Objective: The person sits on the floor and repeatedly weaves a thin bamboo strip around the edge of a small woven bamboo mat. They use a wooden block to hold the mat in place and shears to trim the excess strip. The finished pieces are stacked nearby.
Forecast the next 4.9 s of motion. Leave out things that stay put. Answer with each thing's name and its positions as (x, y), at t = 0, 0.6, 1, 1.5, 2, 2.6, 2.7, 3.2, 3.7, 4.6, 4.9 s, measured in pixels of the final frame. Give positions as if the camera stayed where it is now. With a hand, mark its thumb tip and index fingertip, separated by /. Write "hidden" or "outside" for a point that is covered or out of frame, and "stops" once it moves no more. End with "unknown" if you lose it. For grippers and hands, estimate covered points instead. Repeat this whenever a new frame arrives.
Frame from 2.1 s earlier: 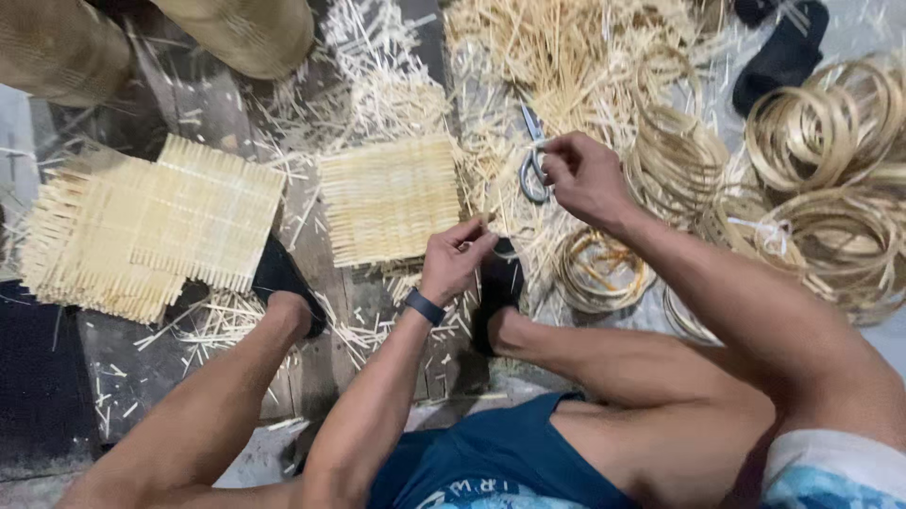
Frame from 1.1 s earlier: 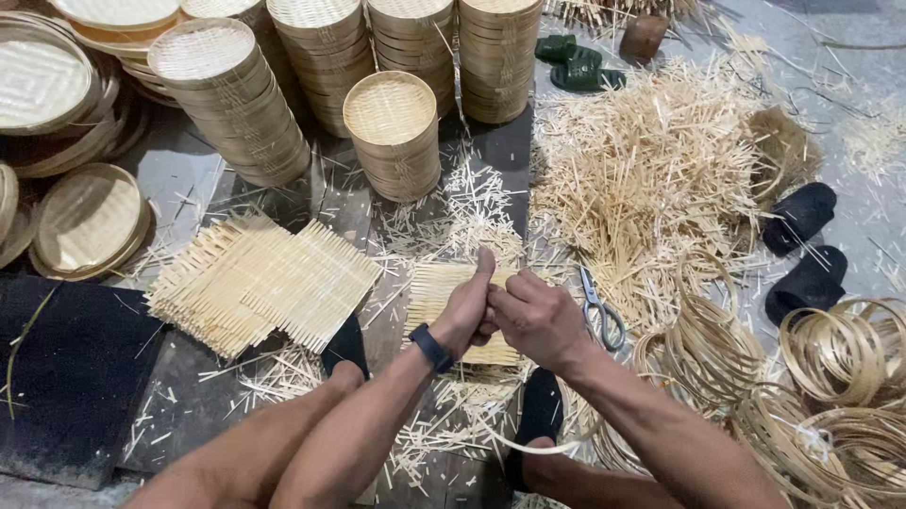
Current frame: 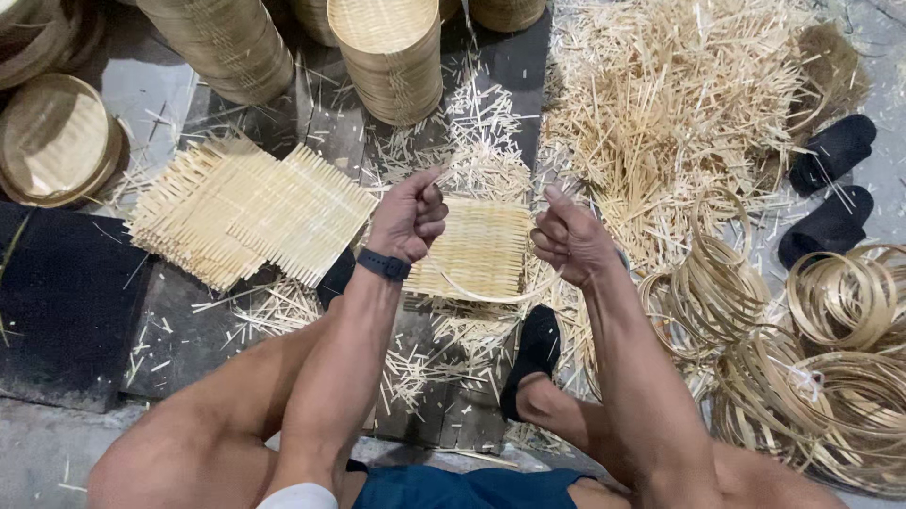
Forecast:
woven bamboo mat: (474, 250) (474, 250) (474, 250) (474, 250) (474, 250) (474, 250) (474, 250) (478, 230) (463, 254) (496, 227) (492, 280)
thin bamboo hoop: (493, 233) (481, 220) (468, 230) (455, 246) (459, 244) (458, 245) (459, 247) (470, 243) (468, 256) (495, 233) (463, 259)
round wooden block: hidden hidden hidden hidden hidden hidden hidden hidden hidden (490, 260) (460, 256)
left hand: (436, 168)/(423, 192) (425, 160)/(413, 183) (422, 206)/(416, 200) (410, 239)/(405, 233) (412, 237)/(406, 234) (412, 243)/(407, 240) (412, 243)/(408, 241) (462, 200)/(460, 198) (465, 206)/(466, 207) (481, 243)/(473, 225) (454, 304)/(459, 291)
right hand: (556, 186)/(568, 226) (561, 182)/(565, 222) (523, 227)/(527, 221) (501, 246)/(506, 241) (504, 237)/(507, 233) (503, 243)/(505, 241) (502, 243)/(505, 242) (428, 291)/(436, 247) (458, 245)/(456, 222) (648, 244)/(651, 243) (598, 296)/(597, 295)

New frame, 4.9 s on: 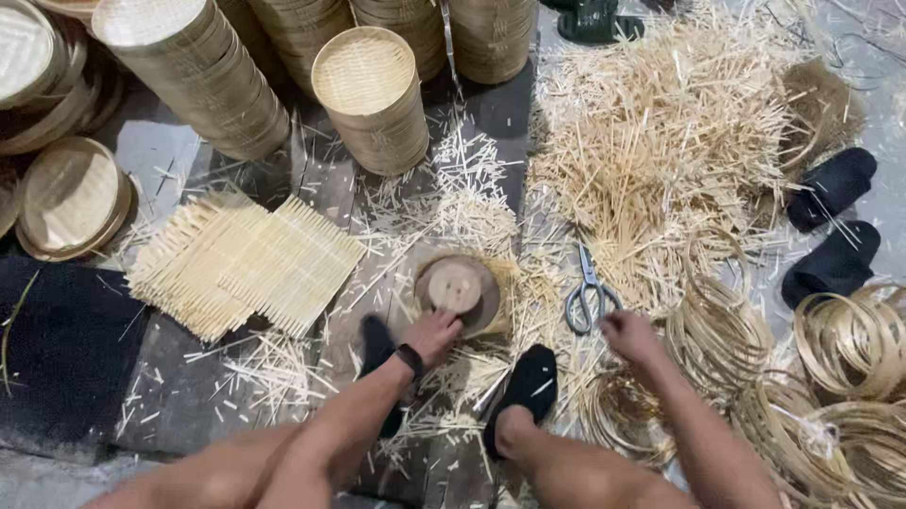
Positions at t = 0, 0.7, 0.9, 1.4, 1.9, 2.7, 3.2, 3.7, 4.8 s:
woven bamboo mat: (488, 314) (491, 313) (500, 288) (484, 251) (503, 323) (460, 299) (433, 284) (425, 271) (477, 257)
round wooden block: (457, 291) (460, 273) (466, 270) (476, 277) (476, 280) stops
metal shears: (589, 290) (581, 315) (562, 321) (531, 290) (538, 292) (531, 294) (537, 289) (531, 291) (517, 284)
left hand: (453, 339)/(457, 326) (479, 308)/(466, 260) (481, 304)/(468, 253) (478, 330)/(487, 266) (480, 328)/(498, 279) (482, 331)/(487, 272) (490, 335)/(482, 268) (489, 334)/(477, 273) (481, 334)/(484, 279)
right hand: (598, 327)/(598, 326) (566, 341)/(587, 339) (553, 332)/(571, 325) (543, 312)/(564, 300) (551, 305)/(567, 297) (548, 307)/(561, 296) (545, 303)/(564, 300) (545, 301)/(562, 296) (530, 303)/(553, 292)

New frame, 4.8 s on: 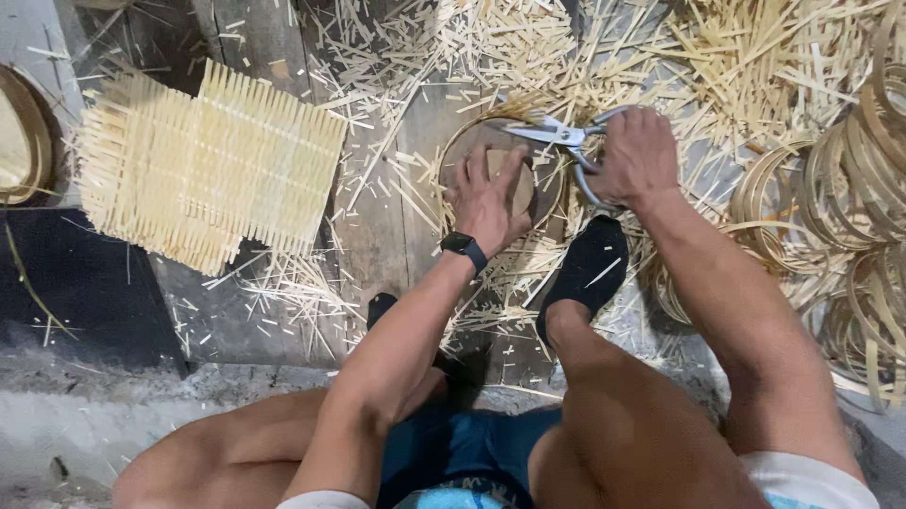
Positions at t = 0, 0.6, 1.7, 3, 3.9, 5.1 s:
woven bamboo mat: (510, 113) hidden hidden hidden (475, 158) outside
thin bamboo hoop: (503, 177) (505, 182) (525, 185) (511, 171) (475, 158) outside
round wooden block: (503, 178) (506, 182) (520, 177) (520, 177) (600, 184) (628, 190)
metal shears: (573, 139) (591, 145) (707, 103) stops
left hand: (523, 223)/(523, 149) (514, 241)/(535, 159) (524, 130)/(510, 118) (483, 213)/(486, 211) (416, 118)/(430, 140) outside
right hand: (592, 163)/(629, 141) (616, 158)/(642, 139) (570, 168)/(577, 163) (551, 203)/(549, 204) (627, 198)/(610, 161) (656, 209)/(643, 173)

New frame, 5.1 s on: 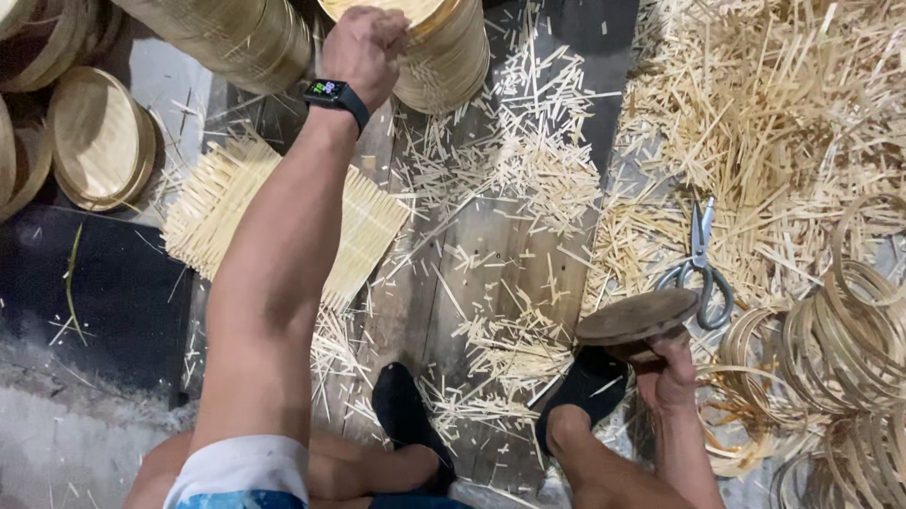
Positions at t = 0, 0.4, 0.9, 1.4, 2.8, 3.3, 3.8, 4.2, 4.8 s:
woven bamboo mat: (396, 9) (389, 16) outside stops
thin bamboo hoop: (396, 11) (389, 19) outside stops
round wooden block: (636, 322) (618, 315) (532, 277) (498, 265) hidden hidden hidden hidden hidden
woven bamboo mat: (347, 233) (347, 233) (314, 221) (346, 194) (548, 278) stops
thin bamboo hoop: hidden hidden hidden hidden outside (880, 220) (665, 310) (610, 354) (598, 324)
left hand: (398, 38)/(397, 39) (393, 58)/(401, 58) (386, 245)/(365, 192) (376, 249)/(376, 208) (432, 243)/(410, 230) (488, 222)/(479, 197) (538, 218)/(552, 252) (513, 238)/(496, 281) (499, 233)/(486, 282)
right hand: (658, 344)/(647, 311) (639, 335)/(633, 305) (570, 284)/(556, 276) (567, 292)/(560, 283) (884, 307)/outside (854, 272)/(841, 271) (833, 234)/(775, 292) (762, 285)/(764, 350) (751, 276)/(752, 328)

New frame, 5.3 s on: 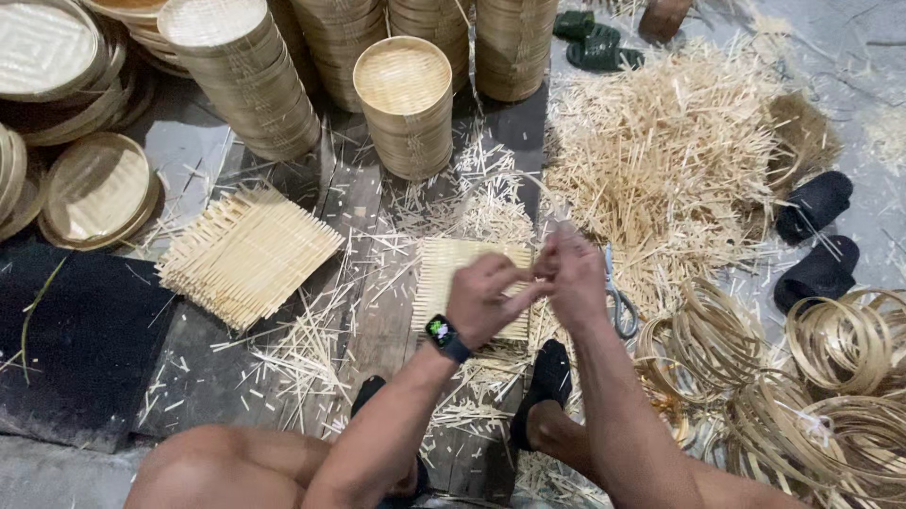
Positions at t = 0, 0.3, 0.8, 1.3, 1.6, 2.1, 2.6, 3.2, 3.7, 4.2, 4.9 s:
thin bamboo hoop: (545, 233) (493, 259) (492, 248) (490, 268) (474, 241) (468, 242) (454, 286) (455, 291) (456, 293) (454, 296) (457, 288)
left hand: (534, 277)/(514, 267) (437, 203)/(451, 214) (429, 212)/(437, 229) (429, 237)/(423, 268) (401, 239)/(407, 271) (397, 241)/(408, 259) (411, 281)/(405, 278) (412, 288)/(406, 286) (412, 297)/(406, 293) (417, 289)/(409, 282) (446, 250)/(448, 249)
right hand: (568, 228)/(547, 257) (566, 218)/(547, 249) (562, 214)/(547, 239) (543, 217)/(552, 240) (552, 227)/(528, 252) (539, 237)/(523, 244) (496, 284)/(501, 279) (497, 287)/(501, 283) (498, 286)/(502, 281) (479, 296)/(491, 278) (449, 291)/(445, 263)

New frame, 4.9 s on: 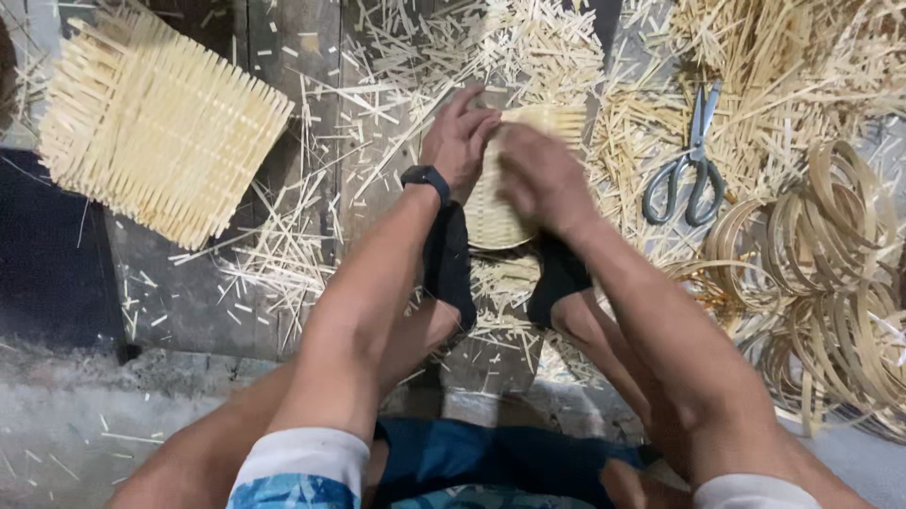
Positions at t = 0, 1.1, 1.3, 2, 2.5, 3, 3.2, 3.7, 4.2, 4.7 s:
round wooden block: hidden (540, 157) (518, 174) (507, 197) (499, 197) (498, 182) (506, 187) (523, 196) stops
metal shears: (694, 158) (694, 158) (698, 170) (682, 217) (648, 215) (616, 221) (603, 241) (592, 197) (597, 191) (601, 197)
woven bamboo mat: (503, 181) (565, 160) (556, 221) (527, 139) (530, 158) (515, 137) (495, 133) (512, 145) (536, 142) (486, 157)
thin bamboo hoop: (503, 191) (552, 160) (517, 177) (507, 195) (500, 196) (498, 182) (506, 186) (523, 194) stops
left hand: (490, 122)/(493, 117) (532, 183)/(524, 172) (496, 233)/(499, 216) (504, 240)/(537, 174) (483, 237)/(520, 197) (525, 217)/(489, 155) (551, 200)/(473, 151) (553, 228)/(502, 158) (530, 239)/(521, 155) (529, 238)/(527, 161)
right hand: (490, 197)/(486, 151) (760, 230)/(767, 233) (672, 216)/(699, 203) (651, 230)/(637, 231) (593, 238)/(591, 247) (594, 248)/(614, 256) (589, 257)/(621, 243) (604, 227)/(636, 210) (608, 214)/(630, 207) (596, 216)/(627, 202)

